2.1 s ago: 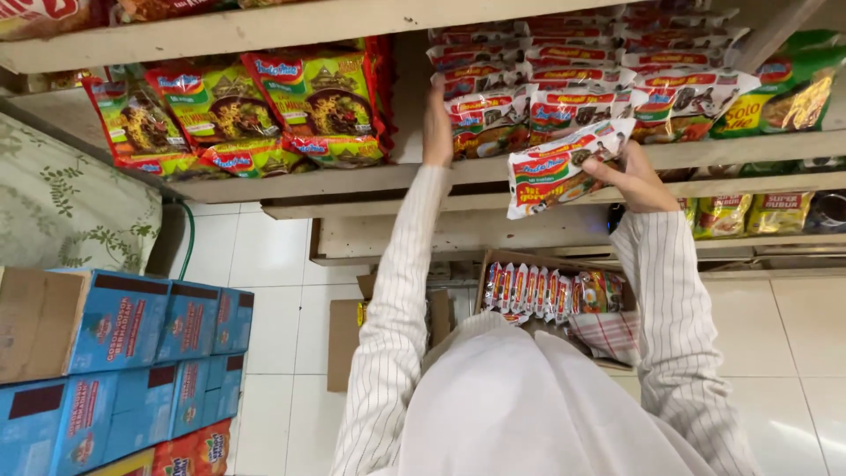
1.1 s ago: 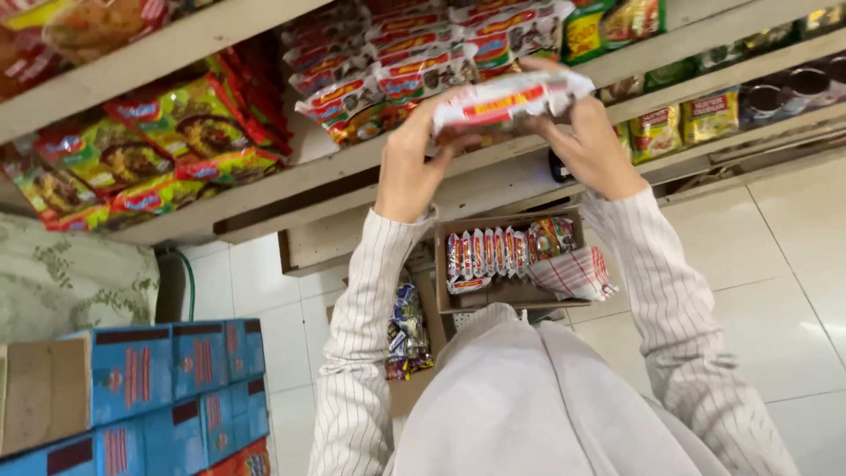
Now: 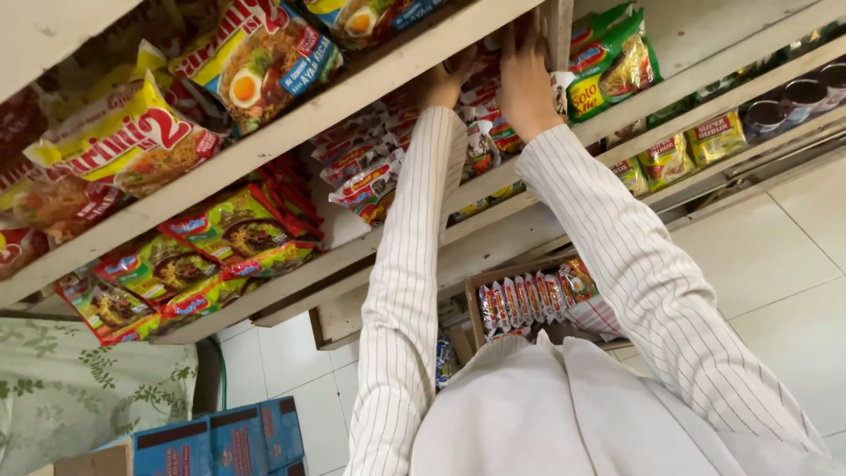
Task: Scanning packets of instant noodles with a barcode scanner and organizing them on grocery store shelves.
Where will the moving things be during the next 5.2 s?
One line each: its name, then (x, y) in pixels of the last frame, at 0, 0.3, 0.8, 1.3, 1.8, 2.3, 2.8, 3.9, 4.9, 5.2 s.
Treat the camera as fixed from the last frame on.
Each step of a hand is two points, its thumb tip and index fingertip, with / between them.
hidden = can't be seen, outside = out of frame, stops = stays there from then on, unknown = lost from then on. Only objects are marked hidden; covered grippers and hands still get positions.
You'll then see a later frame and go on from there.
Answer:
white Indomie noodle packet: (486, 56) hidden hidden hidden hidden hidden hidden (478, 127) stops
white Indomie noodle packet: (506, 351) (506, 351) (506, 351) (506, 351) (523, 359) (529, 343) (509, 340) (458, 334) (478, 369) (514, 383)
red and white checked cloth: (595, 317) (595, 317) (595, 317) (595, 317) (595, 317) (595, 317) (610, 325) (468, 337) (521, 388) (529, 354)
left hand: (475, 47)/(447, 40) (481, 68)/(445, 55) (501, 278)/(492, 267) (505, 371)/(507, 366) (512, 376)/(511, 371) (524, 372)/(518, 359) (505, 355)/(514, 351) (469, 356)/(479, 311) (471, 370)/(484, 297) (527, 372)/(539, 316)
right hand: (510, 73)/(512, 11) (518, 96)/(515, 60) (599, 296)/(585, 285) (540, 384)/(550, 370) (528, 373)/(531, 377) (550, 355)/(541, 345) (561, 324)/(569, 298) (485, 367)/(464, 332) (514, 421)/(495, 378) (542, 381)/(513, 328)

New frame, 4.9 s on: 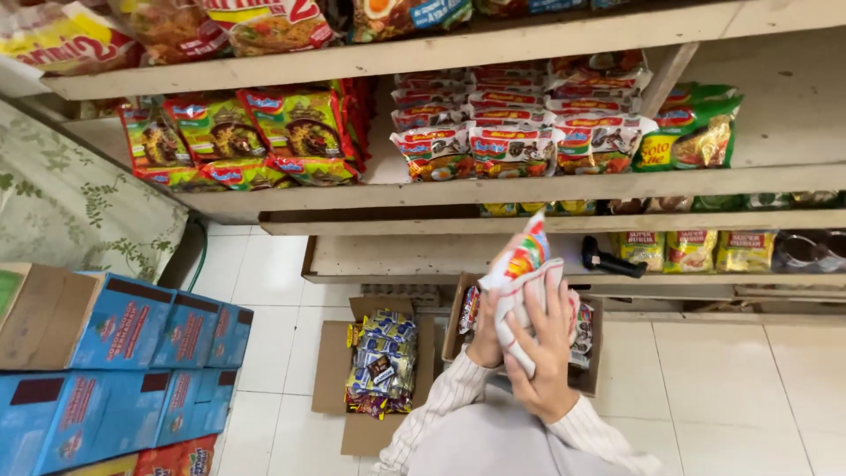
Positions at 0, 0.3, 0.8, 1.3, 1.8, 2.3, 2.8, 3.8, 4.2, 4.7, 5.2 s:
white Indomie noodle packet: (520, 260) (537, 300) (514, 296) (554, 312) (532, 286) (554, 271) (516, 301) (539, 284) (547, 363) (531, 369) (546, 386)
red and white checked cloth: (535, 315) (567, 274) (644, 310) (591, 280) (583, 349) (601, 318) (578, 342) (542, 340) (597, 325) (569, 352) (586, 372)
left hand: (490, 287)/(520, 239) (533, 321)/(558, 285) (485, 308)/(527, 276) (571, 349)/(574, 281) (529, 312)/(525, 272) (534, 293)/(518, 259) (482, 276)/(535, 270) (517, 316)/(538, 270) (549, 371)/(575, 331) (557, 365)/(553, 296) (568, 417)/(572, 371)
right hand: (510, 349)/(507, 307) (565, 308)/(550, 259) (687, 307)/(659, 253) (593, 287)/(582, 240) (610, 262)/(552, 248) (594, 299)/(610, 265) (541, 355)/(545, 338) (537, 366)/(535, 305) (630, 309)/(589, 269) (560, 326)/(565, 327) (578, 323)/(589, 342)

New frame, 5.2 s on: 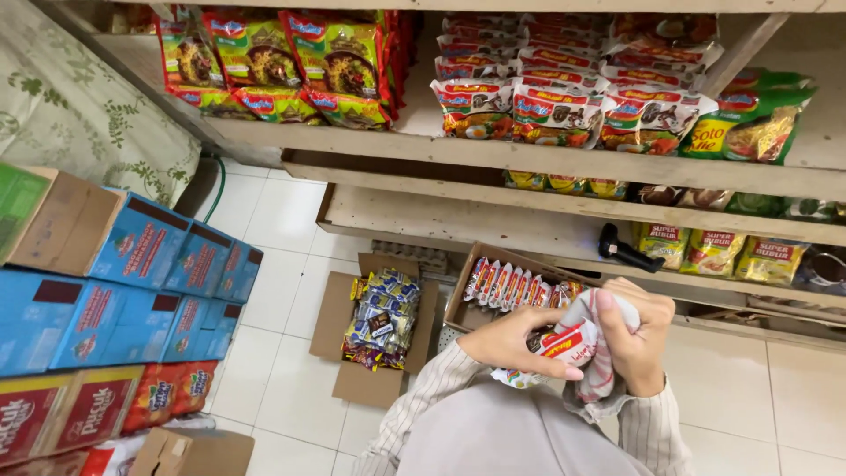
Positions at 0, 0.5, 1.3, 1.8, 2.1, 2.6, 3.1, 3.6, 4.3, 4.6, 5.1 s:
white Indomie noodle packet: (555, 350) (577, 362) (568, 301) (575, 311) (638, 315) (577, 327) (454, 289) (458, 268) (458, 255) (466, 262) (513, 274)
red and white checked cloth: (598, 344) (642, 356) (642, 380) (676, 375) (747, 366) (648, 344) (611, 332) (631, 332) (581, 324) stops
left hand: (573, 382)/(583, 341) (583, 402)/(602, 346) (539, 306)/(595, 279) (556, 314)/(578, 275) (636, 358)/(582, 301) (591, 335)/(572, 308) (463, 285)/(456, 277) (462, 258)/(457, 250) (459, 249)/(455, 242) (462, 259)/(458, 251) (506, 268)/(502, 255)
right hand: (599, 292)/(606, 314) (670, 297)/(663, 328) (613, 416)/(606, 369) (614, 399)/(635, 376) (725, 362)/(731, 321) (671, 307)/(653, 313) (631, 329)/(639, 331) (642, 347)/(638, 330) (631, 362)/(663, 363) (582, 373)/(598, 369) (577, 288)/(564, 266)

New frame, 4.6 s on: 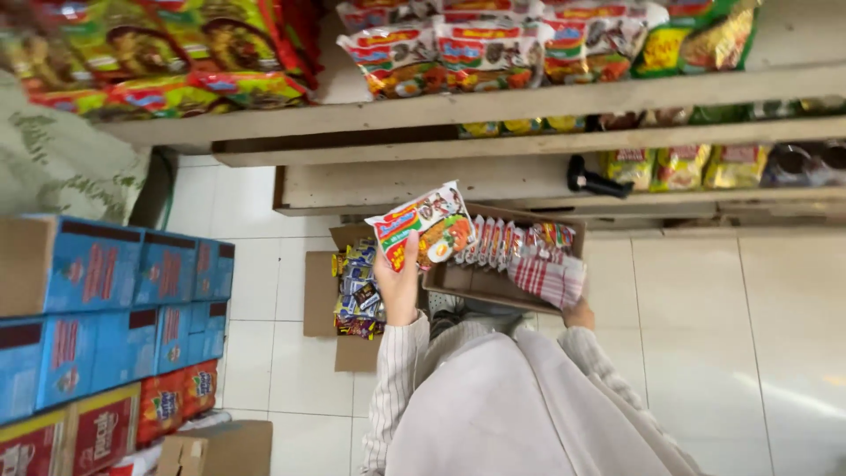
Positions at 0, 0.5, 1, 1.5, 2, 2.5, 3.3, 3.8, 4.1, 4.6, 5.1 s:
white Indomie noodle packet: (423, 229) (472, 232) (526, 96) outside outside hidden hidden outside outside hidden hidden
white Indomie noodle packet: (543, 238) (543, 238) (543, 238) (543, 238) (543, 238) (543, 238) (558, 251) (554, 251) (520, 254) (526, 248) (513, 257)
red and white checked cloth: (547, 279) (547, 279) (547, 279) (547, 279) (547, 279) (547, 279) (568, 300) (557, 303) stops
left hand: (410, 236)/(405, 227) (456, 239)/(450, 224) (492, 121)/(473, 87) outside outside unknown
right hand: (562, 305)/(577, 298) (535, 242)/(520, 218) (557, 128)/(567, 87) outside outside (631, 79)/(643, 82) (550, 284)/(553, 282) (546, 266)/(564, 273) (553, 249)/(557, 251) (562, 234)/(554, 249) (589, 225)/(574, 232)

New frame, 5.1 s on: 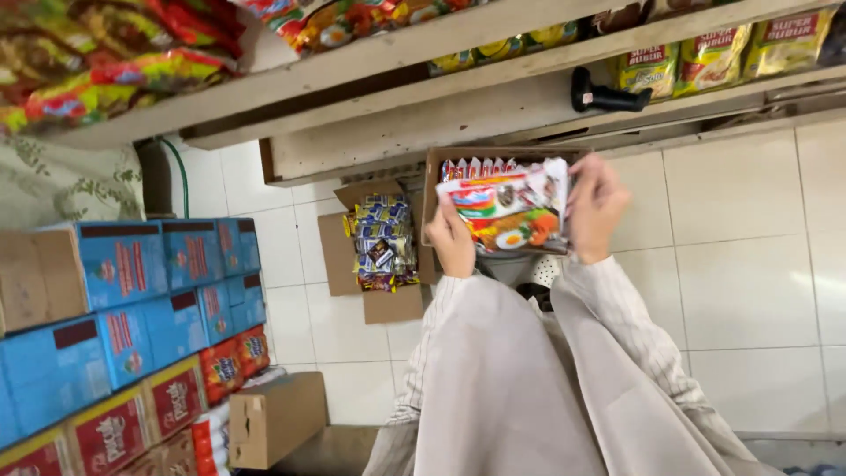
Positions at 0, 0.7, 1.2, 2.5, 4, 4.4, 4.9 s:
white Indomie noodle packet: (506, 210) (496, 214) (555, 232) (453, 238) (543, 248) (514, 213) (477, 201)
red and white checked cloth: (576, 239) (576, 239) (576, 239) (572, 166) (585, 220) (527, 253) (504, 265)
left hand: (448, 196)/(460, 205) (430, 220)/(446, 215) (454, 199)/(483, 205) (411, 239)/(440, 211) (528, 257)/(555, 233) (461, 272)/(534, 256) (463, 266)/(515, 230)
right hand: (592, 160)/(576, 170) (552, 198)/(572, 223) (554, 236)/(557, 244) (601, 208)/(587, 170) (578, 258)/(601, 180) (495, 359)/(500, 308) (489, 365)/(496, 313)

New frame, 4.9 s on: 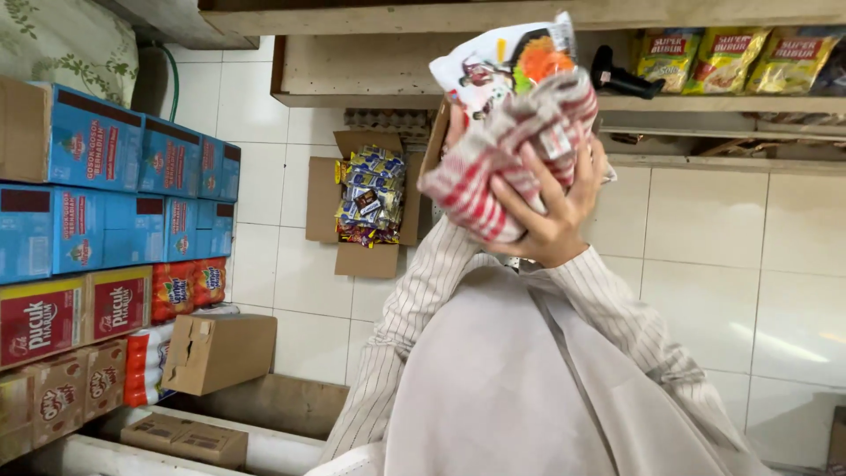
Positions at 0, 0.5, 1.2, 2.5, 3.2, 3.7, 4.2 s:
white Indomie noodle packet: (505, 73) (532, 173) (462, 100) outside outside (523, 73) (545, 117)
red and white checked cloth: (513, 152) (586, 125) (517, 25) outside outside (580, 41) (571, 108)
left hand: (479, 129)/(535, 106) (453, 141)/(502, 141) (433, 83)/(482, 61) outside (472, 5)/outside (518, 98)/(519, 52) (551, 141)/(540, 103)
right hand: (485, 227)/(507, 162) (613, 125)/(616, 111) (522, 82)/(519, 5) (436, 32)/outside (608, 15)/outside (646, 16)/(618, 40) (609, 95)/(593, 113)

